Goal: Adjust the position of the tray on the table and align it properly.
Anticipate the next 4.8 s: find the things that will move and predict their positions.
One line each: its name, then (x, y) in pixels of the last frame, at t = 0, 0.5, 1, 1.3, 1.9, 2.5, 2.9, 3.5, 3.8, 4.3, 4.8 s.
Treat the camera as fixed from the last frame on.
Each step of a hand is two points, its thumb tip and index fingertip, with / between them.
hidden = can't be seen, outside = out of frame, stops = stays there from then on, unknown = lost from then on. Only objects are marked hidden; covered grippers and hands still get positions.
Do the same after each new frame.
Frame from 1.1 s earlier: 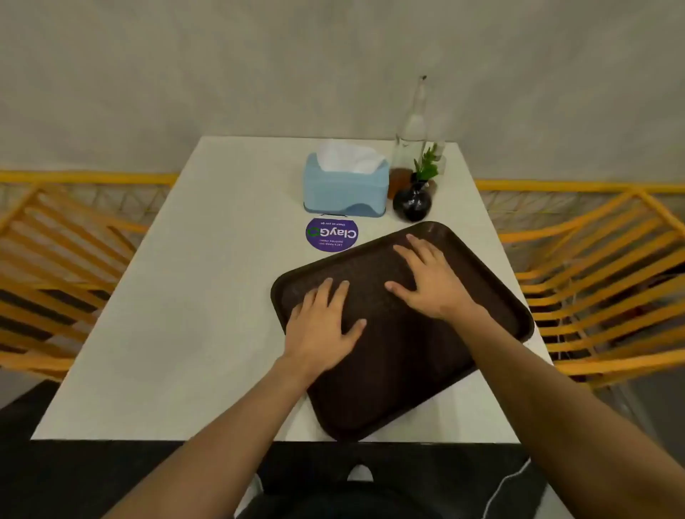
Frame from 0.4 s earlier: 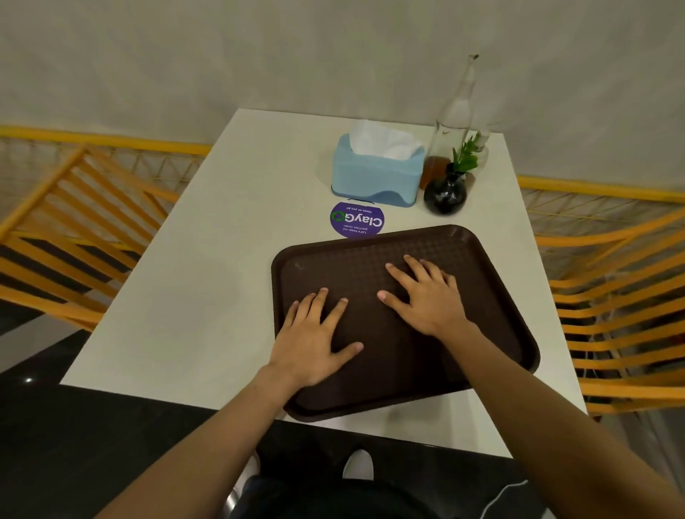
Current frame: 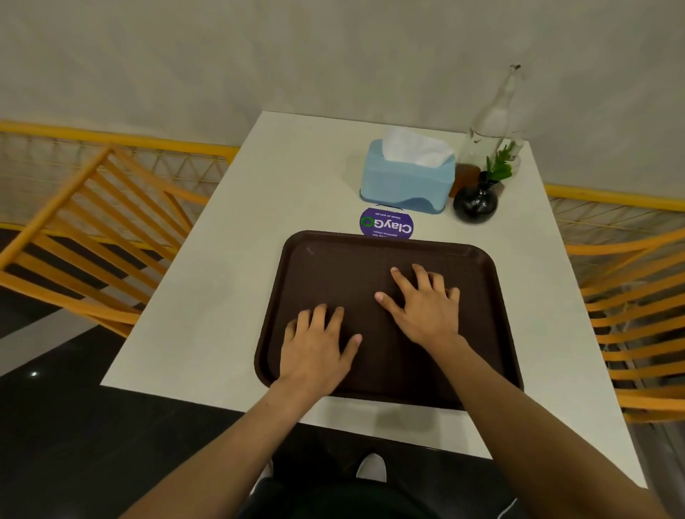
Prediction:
dark brown plastic tray: (387, 316) (332, 322) (300, 306) (285, 305) (285, 275) (259, 272) (267, 264) (269, 257) (267, 264) (266, 266) (261, 256)
left hand: (357, 333)/(339, 305) (300, 324)/(288, 285) (255, 289)/(251, 265) (232, 298)/(208, 259) (220, 254)/(196, 230) (194, 263)/(181, 235) (202, 252)/(194, 225) (205, 246)/(195, 218) (203, 253)/(193, 225) (202, 253)/(191, 224) (233, 225)/(229, 195)
right hand: (381, 291)/(395, 269) (368, 266)/(375, 243) (372, 268)/(365, 244) (360, 273)/(358, 249) (340, 256)/(358, 234) (316, 270)/(339, 248) (317, 271)/(344, 249) (318, 265)/(345, 243) (316, 271)/(345, 249) (314, 270)/(344, 248) (348, 242)/(375, 228)

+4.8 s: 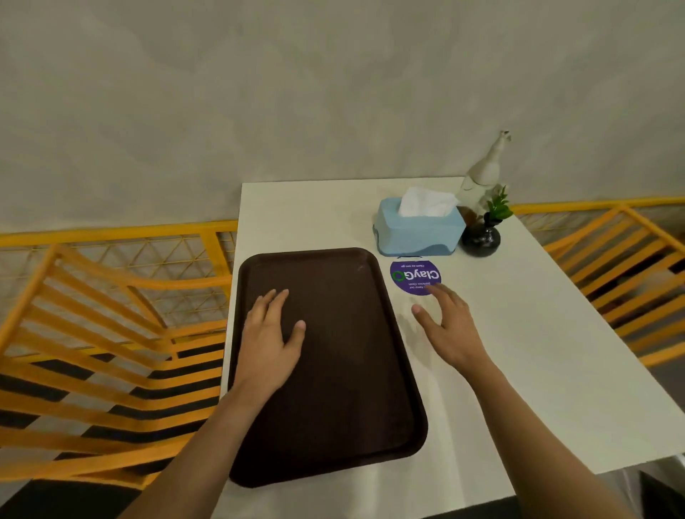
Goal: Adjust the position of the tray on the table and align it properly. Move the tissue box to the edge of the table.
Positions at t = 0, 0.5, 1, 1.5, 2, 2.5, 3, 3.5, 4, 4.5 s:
light blue tissue box: (420, 226) (420, 226) (420, 225) (420, 223) (392, 204) (311, 200) (278, 180) (279, 171) (278, 177) (278, 178)
left hand: (301, 319)/(283, 287) (415, 246)/(375, 217) (417, 242)/(386, 220) (412, 235)/(391, 218) (380, 220)/(359, 201) (293, 218)/(273, 196) (258, 195)/(240, 177) (261, 182)/(246, 167) (262, 187)/(245, 173) (262, 188)/(242, 175)
right hand: (415, 305)/(429, 285) (456, 233)/(472, 212) (445, 244)/(460, 222) (443, 238)/(458, 223) (420, 218)/(432, 202) (336, 215)/(353, 196) (299, 191)/(317, 177) (298, 181)/(313, 170) (296, 188)/(311, 177) (295, 191)/(312, 177)

